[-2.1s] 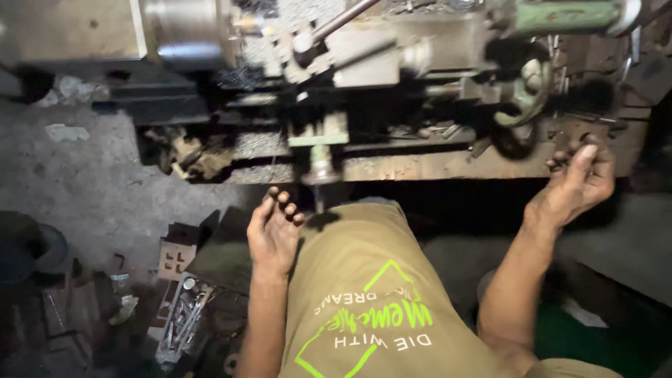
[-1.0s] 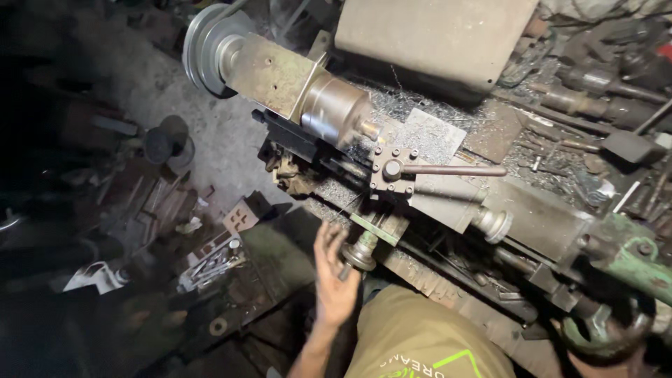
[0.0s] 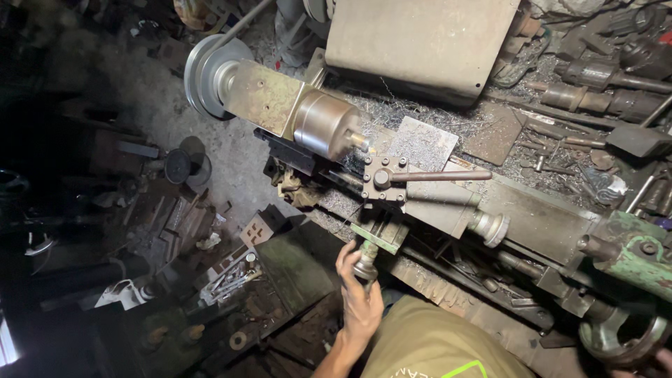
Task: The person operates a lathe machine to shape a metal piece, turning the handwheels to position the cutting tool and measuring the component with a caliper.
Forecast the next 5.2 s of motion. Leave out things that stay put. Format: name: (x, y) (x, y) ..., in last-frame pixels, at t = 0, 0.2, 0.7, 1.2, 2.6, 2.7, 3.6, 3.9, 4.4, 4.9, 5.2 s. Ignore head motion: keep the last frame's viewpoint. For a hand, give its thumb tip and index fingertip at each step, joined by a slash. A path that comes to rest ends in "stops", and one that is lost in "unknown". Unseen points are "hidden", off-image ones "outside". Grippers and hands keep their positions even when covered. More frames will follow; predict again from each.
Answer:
small metal cross-slide handwheel: (363, 270) (361, 269) (360, 267) (363, 269) (361, 272) (360, 271) (357, 268) (354, 267) (352, 280) (359, 276) (357, 272)
large green spoked handwheel: (624, 334) (623, 335) (619, 332) (623, 329) (634, 345) stops
left hand: (372, 280)/(358, 254) (363, 285)/(343, 238) (364, 282)/(332, 236) (351, 278)/(356, 244) (385, 290)/(380, 274) (387, 294)/(385, 274) (347, 273)/(354, 247) (360, 277)/(344, 249) (358, 296)/(331, 271) (340, 260)/(344, 283) (338, 253)/(355, 268)
right hand: (605, 336)/(621, 309) (610, 336)/(626, 309) (613, 331)/(629, 306) (616, 332)/(631, 308) outside outside (375, 301)/(352, 285) (359, 294)/(342, 275) (348, 301)/(342, 286) (375, 310)/(356, 297) (357, 301)/(342, 284)

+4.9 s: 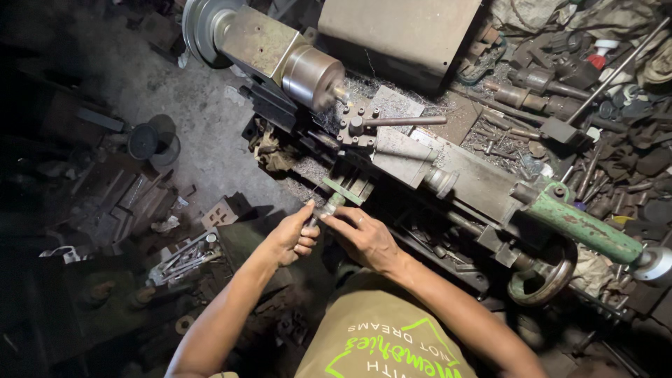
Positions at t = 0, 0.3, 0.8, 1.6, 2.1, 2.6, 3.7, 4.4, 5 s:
left hand: (311, 200)/(312, 221) (309, 198)/(322, 216) (310, 199)/(323, 223) (319, 225)/(307, 197) (329, 229)/(333, 217) (328, 233)/(328, 222) (334, 231)/(337, 221) (321, 229)/(310, 194) (328, 220)/(332, 218)
right hand: (339, 234)/(324, 216) (324, 226)/(312, 208) (336, 230)/(321, 209) (329, 228)/(328, 214) (336, 231)/(323, 210) (340, 234)/(329, 214) (337, 224)/(320, 202) (335, 229)/(325, 205) (337, 230)/(325, 209)

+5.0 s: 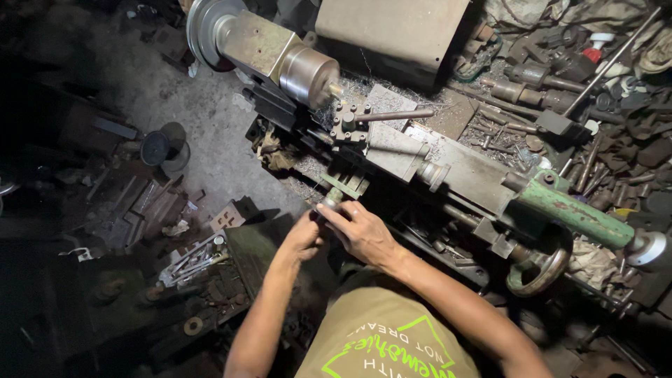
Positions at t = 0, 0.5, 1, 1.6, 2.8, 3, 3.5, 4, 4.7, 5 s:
left hand: (328, 221)/(332, 220) (326, 234)/(327, 228) (312, 221)/(312, 197) (330, 228)/(334, 222) (325, 220)/(326, 215) (331, 231)/(333, 222) (337, 241)/(343, 224) (332, 210)/(305, 186) (343, 230)/(321, 196) (335, 228)/(309, 189)
right hand: (333, 228)/(321, 207) (335, 232)/(324, 212) (328, 223)/(308, 198) (336, 226)/(323, 207) (321, 218)/(312, 197) (334, 224)/(326, 202) (395, 244)/(388, 228) (611, 308)/(632, 303) (611, 303)/(631, 299) (589, 301)/(609, 290)

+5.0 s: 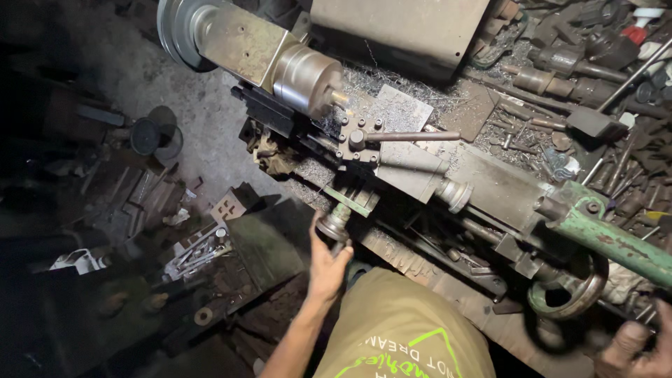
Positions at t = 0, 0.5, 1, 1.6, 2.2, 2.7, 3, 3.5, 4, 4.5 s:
large green spoked handwheel: (568, 286) (568, 286) (568, 286) (568, 286) (564, 295) (563, 299) (562, 297) (565, 293) stops
left hand: (346, 248)/(315, 206) (328, 241)/(294, 191) (346, 248)/(319, 206) (324, 245)/(294, 200) (336, 236)/(329, 211) (358, 248)/(337, 221) (354, 245)/(330, 215) (353, 244)/(329, 211) (347, 248)/(317, 211) (337, 248)/(317, 212)
right hand: (633, 327)/(654, 311) (594, 322)/(628, 306) (571, 321)/(616, 309) (528, 319)/(597, 311) (530, 324)/(590, 309) (529, 313)/(590, 306) (531, 318)/(595, 293) (537, 322)/(608, 283) (542, 320)/(605, 295) (550, 320)/(604, 297)

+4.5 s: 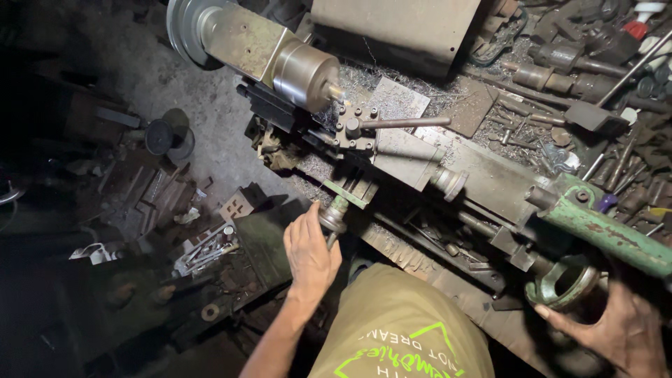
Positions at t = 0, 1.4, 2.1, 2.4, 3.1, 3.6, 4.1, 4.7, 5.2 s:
left hand: (333, 237)/(313, 202) (347, 252)/(354, 238) (314, 217)/(319, 200) (329, 213)/(329, 207) (328, 243)/(321, 197) (319, 224)/(316, 209) (335, 250)/(338, 234) (312, 224)/(322, 200) (338, 227)/(337, 211)
right hand: (546, 311)/(601, 288) (346, 248)/(332, 225) (325, 227)/(313, 207) (324, 229)/(314, 209) (348, 238)/(328, 216) (328, 234)/(319, 218) (348, 245)/(332, 224) (328, 227)/(318, 210) (344, 230)/(325, 208)

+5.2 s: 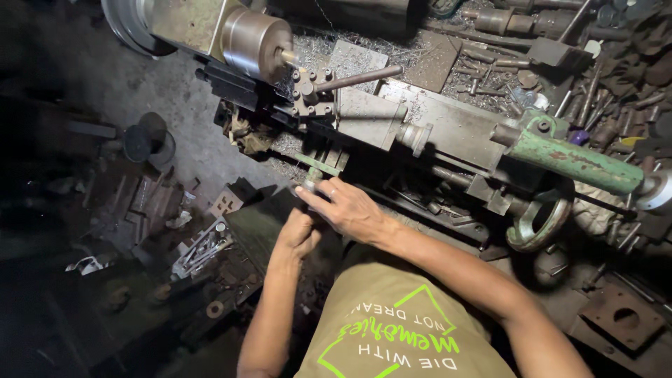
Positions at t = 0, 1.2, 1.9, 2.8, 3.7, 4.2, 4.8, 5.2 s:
left hand: (321, 207)/(319, 190) (319, 205)/(320, 193) (315, 215)/(300, 180) (330, 207)/(332, 197) (296, 205)/(298, 183) (331, 219)/(334, 212) (297, 198)/(298, 179) (324, 204)/(327, 192)
right hand: (323, 208)/(298, 188) (319, 210)/(297, 191) (313, 213)/(291, 193) (324, 209)/(300, 193) (306, 206)/(292, 187) (322, 216)/(305, 194) (306, 204)/(289, 181) (320, 214)/(298, 195)

